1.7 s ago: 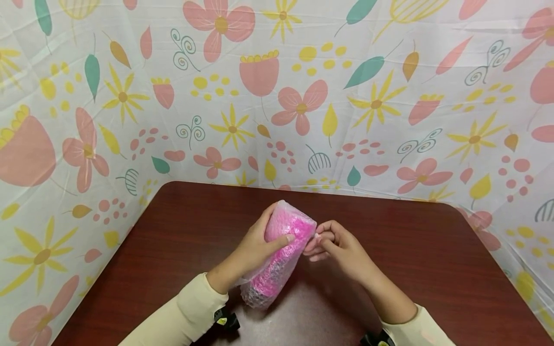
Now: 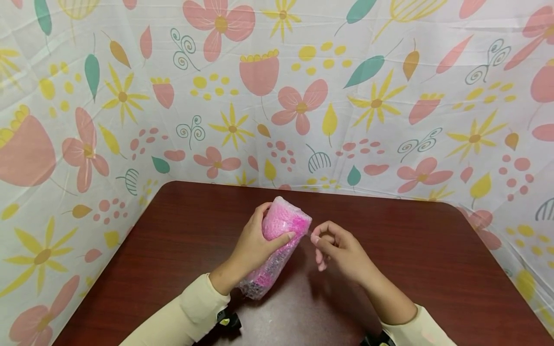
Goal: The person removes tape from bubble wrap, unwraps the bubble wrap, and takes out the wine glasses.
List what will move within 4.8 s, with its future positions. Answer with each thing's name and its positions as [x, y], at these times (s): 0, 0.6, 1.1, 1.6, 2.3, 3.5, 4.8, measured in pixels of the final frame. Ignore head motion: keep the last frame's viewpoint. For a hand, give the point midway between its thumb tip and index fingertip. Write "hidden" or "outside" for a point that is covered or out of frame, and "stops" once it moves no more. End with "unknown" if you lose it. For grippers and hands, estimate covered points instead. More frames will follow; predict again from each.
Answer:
right hand: [322, 239] [321, 241] [321, 244] [319, 243] [320, 244] [320, 244] [319, 251]

